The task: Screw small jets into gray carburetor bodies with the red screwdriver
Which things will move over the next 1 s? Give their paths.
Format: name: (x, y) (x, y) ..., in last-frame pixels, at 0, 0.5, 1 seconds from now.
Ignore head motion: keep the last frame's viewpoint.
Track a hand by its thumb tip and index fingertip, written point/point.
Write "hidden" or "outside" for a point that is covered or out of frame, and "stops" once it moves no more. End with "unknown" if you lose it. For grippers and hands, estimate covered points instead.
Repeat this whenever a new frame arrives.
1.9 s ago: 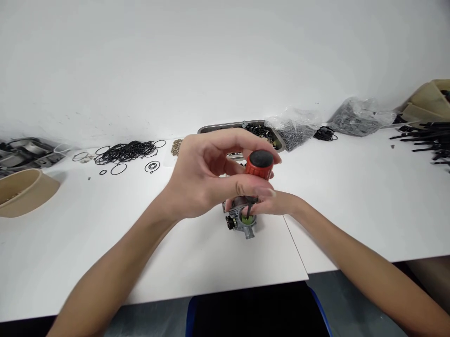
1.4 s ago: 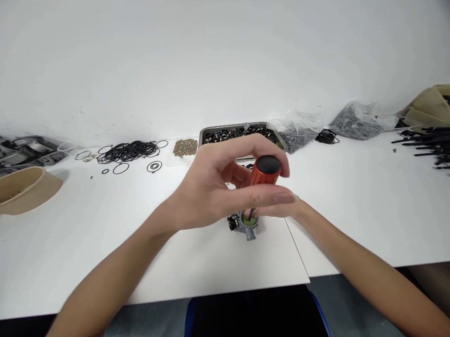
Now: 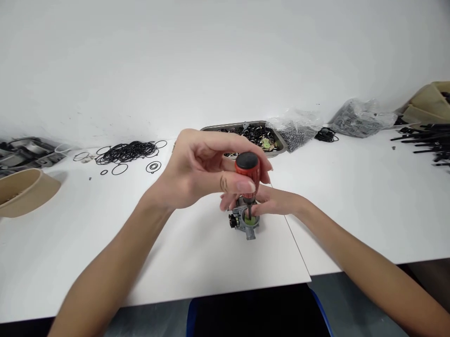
red-handled screwdriver: (248, 178) (255, 174) (262, 184)
left hand: (263, 186)/(270, 170) (290, 193)/(270, 171) (292, 215)/(292, 192)

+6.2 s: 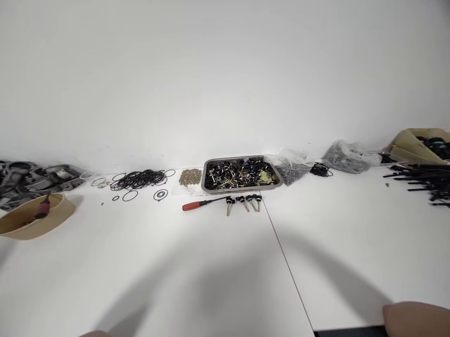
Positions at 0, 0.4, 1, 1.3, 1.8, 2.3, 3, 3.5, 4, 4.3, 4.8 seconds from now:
gray carburetor body: hidden (129, 207) (129, 207) (129, 207) (129, 207) (129, 207) (129, 207) (130, 204) (131, 202) (127, 213) (249, 229)

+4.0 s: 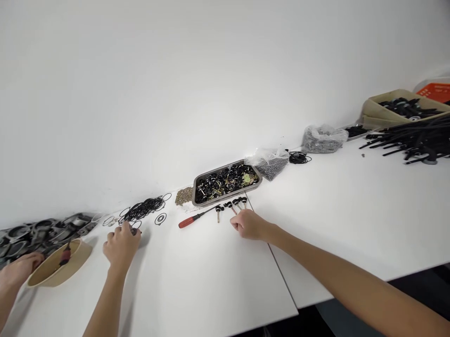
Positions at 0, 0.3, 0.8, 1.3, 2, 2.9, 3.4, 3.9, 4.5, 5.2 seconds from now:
red-handled screwdriver: (195, 218) (195, 218) (195, 218) (195, 218) (195, 218) (189, 214) hidden hidden (156, 213) (157, 214)
gray carburetor body: (131, 232) (130, 242) (222, 232) (234, 240) (224, 247) (230, 246) stops
round brass valve plate: hidden hidden hidden hidden hidden hidden hidden (247, 181) (237, 178) (223, 181)
left hand: (138, 227)/(131, 227) (129, 230)/(121, 232) (226, 225)/(225, 217) (235, 230)/(237, 226) (221, 246)/(221, 235) (179, 208)/(179, 210) unknown
right hand: (245, 227)/(245, 227) (245, 226)/(244, 226) (248, 211)/(248, 213) (244, 218)/(246, 221) (246, 218)/(246, 222) (249, 178)/(246, 177) (244, 181)/(246, 181) (247, 182)/(247, 180) (235, 177)/(237, 176) (222, 181)/(223, 179)

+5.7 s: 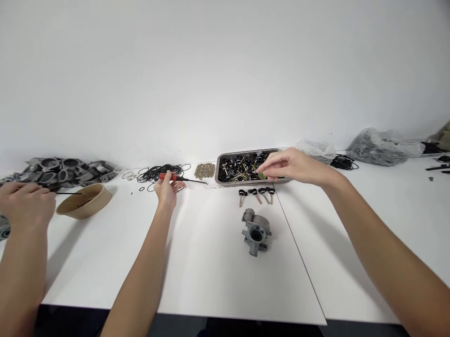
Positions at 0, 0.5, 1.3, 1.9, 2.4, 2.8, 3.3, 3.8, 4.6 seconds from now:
red-handled screwdriver: (178, 178) (178, 179) (203, 185) (204, 199) (218, 194) (206, 200) stops
gray carburetor body: (256, 232) (256, 232) (256, 232) (256, 232) (256, 232) (256, 232) (255, 231) (255, 231) (256, 253)
round brass valve plate: (262, 175) (258, 232) hidden hidden hidden hidden hidden hidden hidden
brass shaft with black lever: (242, 196) (242, 196) (242, 196) (242, 196) (242, 196) (243, 194) (220, 219) (231, 225) (243, 258)
left hand: (171, 169)/(172, 175) (171, 170)/(173, 175) (197, 174)/(199, 178) (201, 201)/(199, 196) (224, 189)/(225, 187) (245, 194)/(240, 193) (219, 218)/(212, 224) (231, 222)/(223, 229) (240, 259)/(240, 270)
right hand: (263, 175)/(258, 176) (259, 229)/(257, 232) (265, 218)/(262, 220) (263, 212)/(260, 215) (260, 206)/(262, 215) (261, 205)/(266, 216) (260, 250)/(244, 207) (258, 257)/(242, 211) (269, 286)/(236, 236)

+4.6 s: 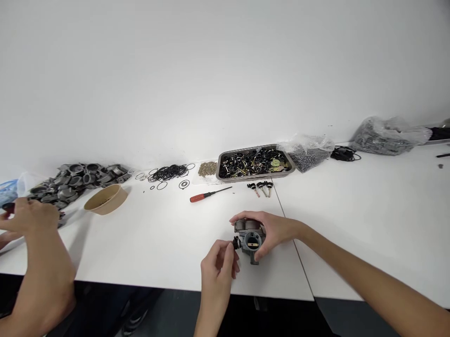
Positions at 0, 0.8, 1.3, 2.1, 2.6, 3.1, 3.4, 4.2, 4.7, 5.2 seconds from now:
red-handled screwdriver: (207, 195) (207, 195) (207, 195) (207, 195) (207, 195) (207, 195) (207, 195) (195, 181) (205, 185) (206, 186)
round brass valve plate: hidden hidden hidden hidden hidden (261, 217) (261, 217) (257, 213) (253, 221) (252, 240)
left hand: (234, 242)/(235, 253) (235, 241)/(235, 243) (235, 240)/(236, 242) (234, 241)/(235, 240) (236, 242)/(239, 243) (229, 231)/(230, 229) (209, 185)/(208, 184) (194, 177)/(195, 180) (204, 181)/(203, 180) (206, 182)/(204, 181)
right hand: (258, 265)/(231, 223) (258, 264)/(232, 224) (257, 264)/(231, 223) (257, 263)/(231, 223) (260, 258)/(231, 222) (265, 230)/(242, 199) (262, 212)/(259, 204) (259, 214)/(261, 213) (257, 224)/(258, 222) (257, 239)/(258, 241)

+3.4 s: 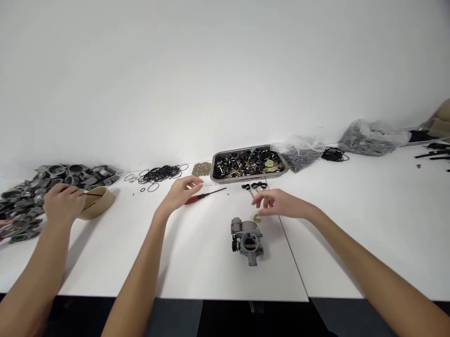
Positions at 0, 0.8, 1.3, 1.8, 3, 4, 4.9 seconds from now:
red-handled screwdriver: (202, 196) (188, 184) (199, 187) (200, 189) stops
round brass valve plate: (257, 219) (253, 215) (251, 225) (250, 245) (248, 216) (251, 242) (253, 244)
left hand: (204, 188)/(203, 187) (188, 179)/(189, 183) (198, 184)/(197, 183) (200, 184)/(198, 183) stops
right hand: (258, 214)/(254, 206) (255, 216)/(256, 215) (253, 227)/(254, 225) (253, 243)/(254, 245) (248, 213)/(247, 217) (251, 236)/(253, 239) (250, 239)/(249, 234)

